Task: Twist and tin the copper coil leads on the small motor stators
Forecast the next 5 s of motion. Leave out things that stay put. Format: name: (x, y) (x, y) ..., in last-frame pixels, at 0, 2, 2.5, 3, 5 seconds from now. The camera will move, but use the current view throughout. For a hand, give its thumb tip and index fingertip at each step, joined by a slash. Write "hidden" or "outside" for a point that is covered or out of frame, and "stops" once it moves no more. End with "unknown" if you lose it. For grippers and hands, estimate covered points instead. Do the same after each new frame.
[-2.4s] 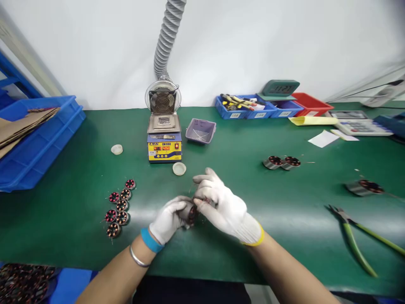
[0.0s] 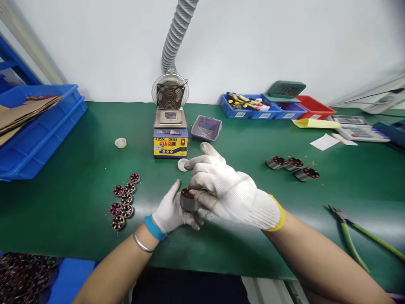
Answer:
copper-wound motor stator: (189, 200) (187, 205) (195, 200) (208, 193) (174, 99)
left hand: (182, 179)/(195, 196) (175, 179)/(180, 187) (193, 195)/(195, 192) (192, 192)/(188, 198) (200, 208)/(197, 207)
right hand: (193, 189)/(194, 194) (202, 190)/(199, 196) (223, 178)/(219, 177) (208, 203)/(203, 183) (171, 95)/(175, 102)

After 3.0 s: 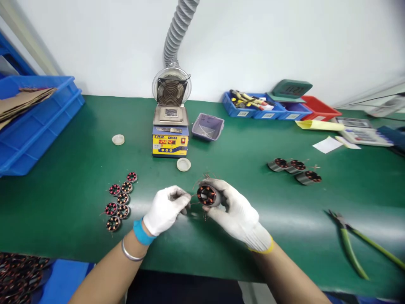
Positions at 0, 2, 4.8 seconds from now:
copper-wound motor stator: (208, 195) (176, 94) hidden
left hand: (191, 194)/(187, 200) (198, 210)/(196, 208) unknown
right hand: (207, 206)/(203, 184) (172, 90)/(177, 98) (277, 162)/(280, 160)

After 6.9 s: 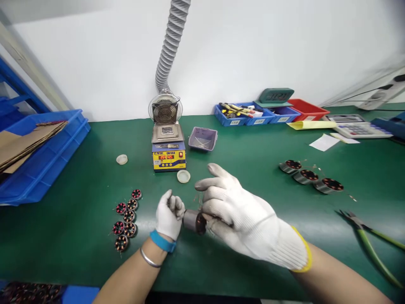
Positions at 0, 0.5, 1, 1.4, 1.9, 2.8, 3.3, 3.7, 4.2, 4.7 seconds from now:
copper-wound motor stator: (195, 222) (193, 229) (184, 202) (185, 203) (190, 212) (186, 210) (185, 206) (188, 229) (194, 243) (190, 213)
left hand: (175, 188)/(176, 208) (179, 187)/(188, 202) (197, 205)/(182, 195) (197, 204)/(183, 195) (186, 194)/(195, 205) (182, 192)/(191, 202) (182, 200)/(190, 194) (174, 195)/(202, 232) (185, 196)/(207, 200) unknown
right hand: (208, 213)/(207, 219) (202, 212)/(201, 218) (224, 186)/(223, 189) (207, 208)/(203, 210) (202, 204)/(202, 209) (195, 199)/(196, 204) (210, 189)/(215, 195) (199, 209)/(191, 205) (194, 223)/(194, 227) (201, 209)/(199, 214)

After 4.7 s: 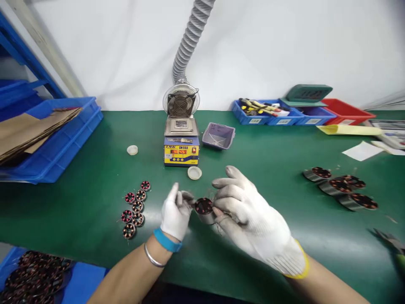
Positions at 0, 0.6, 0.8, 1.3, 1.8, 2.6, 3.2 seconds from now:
copper-wound motor stator: (205, 210) (208, 209) (210, 217) (213, 213) (224, 232) (207, 174) (205, 170)
right hand: (217, 207)/(215, 213) (218, 202)/(219, 208) (222, 200)/(224, 207) (206, 222)/(205, 203) (218, 252)/(209, 221) (205, 178)/(204, 170) (208, 174)/(201, 163)

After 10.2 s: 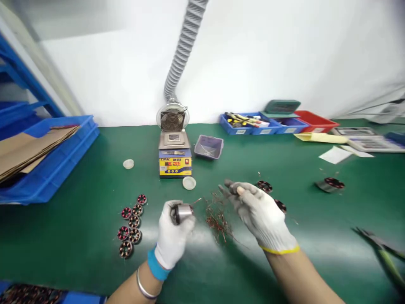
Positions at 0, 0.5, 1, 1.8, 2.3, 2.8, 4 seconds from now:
copper-wound motor stator: (183, 214) (187, 218) (200, 229) (187, 212) (191, 246) (190, 235) hidden
left hand: (191, 213)/(184, 206) (184, 201)/(192, 216) unknown
right hand: (229, 191)/(228, 194) (203, 206)/(202, 212) (204, 214)/(207, 223) (198, 234)/(193, 230) (196, 221)/(191, 229) (195, 219)/(192, 229) unknown

